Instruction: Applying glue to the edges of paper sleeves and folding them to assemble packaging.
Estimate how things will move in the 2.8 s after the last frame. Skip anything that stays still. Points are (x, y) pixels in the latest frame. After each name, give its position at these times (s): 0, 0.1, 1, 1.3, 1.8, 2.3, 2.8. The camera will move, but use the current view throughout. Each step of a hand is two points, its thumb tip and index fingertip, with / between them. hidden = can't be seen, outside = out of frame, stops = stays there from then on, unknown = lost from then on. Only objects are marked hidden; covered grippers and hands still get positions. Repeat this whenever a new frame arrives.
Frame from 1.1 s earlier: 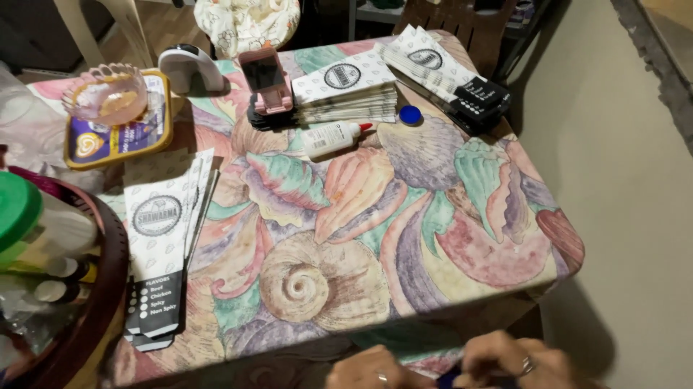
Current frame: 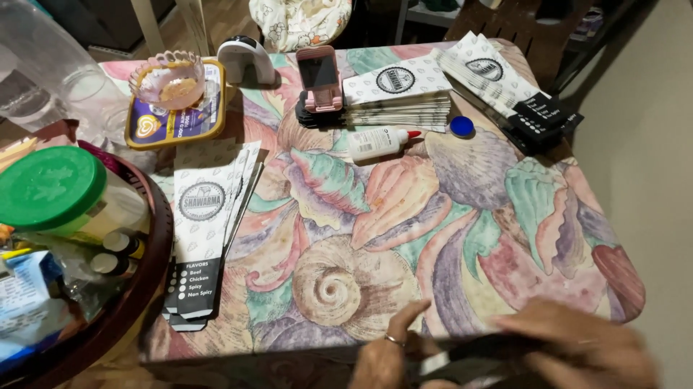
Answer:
folded shawarma paper sleeve: (476, 357) (463, 342) (527, 124) (549, 62) (504, 88) stops
flat shawarma paper sleeve: (199, 232) (199, 232) (199, 232) (200, 219) (263, 229) (385, 234) (396, 242)
stack of shawarma paper sleeves: (214, 236) (214, 236) (214, 236) (217, 214) (214, 236) (268, 242) (268, 242)
left hand: (413, 346)/(425, 302) (358, 340)/(385, 319) (227, 248)/(201, 264) (231, 255)/(191, 240) (280, 293)/(269, 266) (401, 314)/(394, 286) (400, 334)/(406, 320)
right hand: (516, 344)/(493, 312) (553, 333)/(549, 310) (600, 176)/(609, 162) (599, 101)/(618, 99) (531, 147)/(540, 128) (420, 327)/(405, 292) (435, 344)/(430, 322)

